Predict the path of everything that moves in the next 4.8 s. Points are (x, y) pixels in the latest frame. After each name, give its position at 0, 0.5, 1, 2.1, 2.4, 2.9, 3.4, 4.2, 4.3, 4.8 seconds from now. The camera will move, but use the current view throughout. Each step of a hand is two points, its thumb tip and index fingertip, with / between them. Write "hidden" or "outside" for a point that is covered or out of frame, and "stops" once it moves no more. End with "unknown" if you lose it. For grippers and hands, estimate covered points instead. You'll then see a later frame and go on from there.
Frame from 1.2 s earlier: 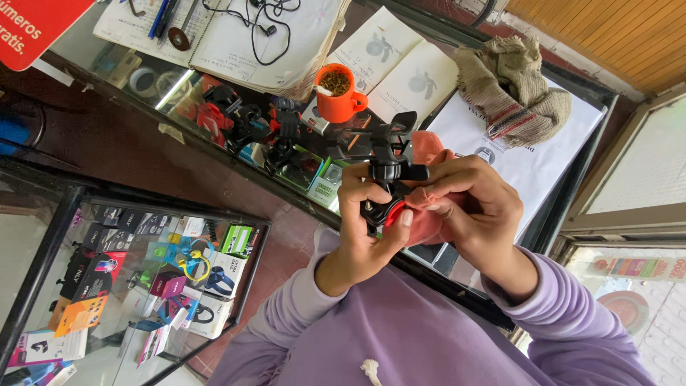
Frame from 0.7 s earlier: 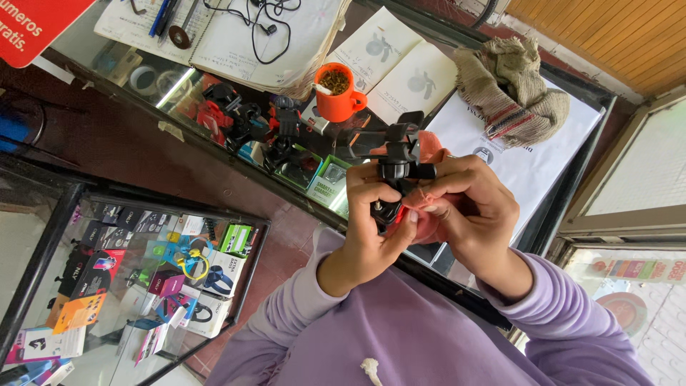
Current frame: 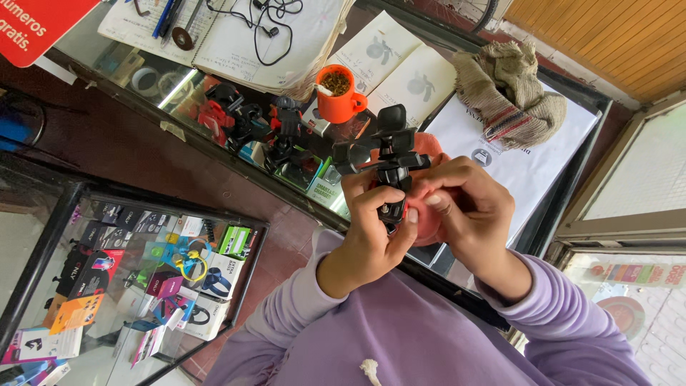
black phone mount with red clamp: (391, 166) (391, 162) (397, 161) (393, 158) (395, 156) (394, 155) (400, 155) (395, 159) (393, 159) (408, 166)
salmon-orange cloth: (427, 193) (428, 193) (428, 191) (424, 190) (426, 190) (432, 195) (438, 186) (435, 176) (433, 176) (444, 206)
left hand: (411, 210)/(395, 196) (407, 206)/(392, 192) (414, 207)/(401, 190) (403, 208)/(389, 190) (404, 208)/(390, 188) (404, 210)/(390, 186) (409, 205)/(403, 178) (405, 206)/(401, 184) (404, 209)/(399, 186) (406, 216)/(401, 190)
right hand: (424, 190)/(422, 189) (411, 195)/(411, 193) (422, 184)/(425, 182) (414, 192)/(416, 192) (421, 192)/(422, 191) (421, 196)/(432, 182) (412, 186)/(412, 186) (418, 186)/(417, 192) (416, 186)/(416, 191) (432, 185)/(433, 173)

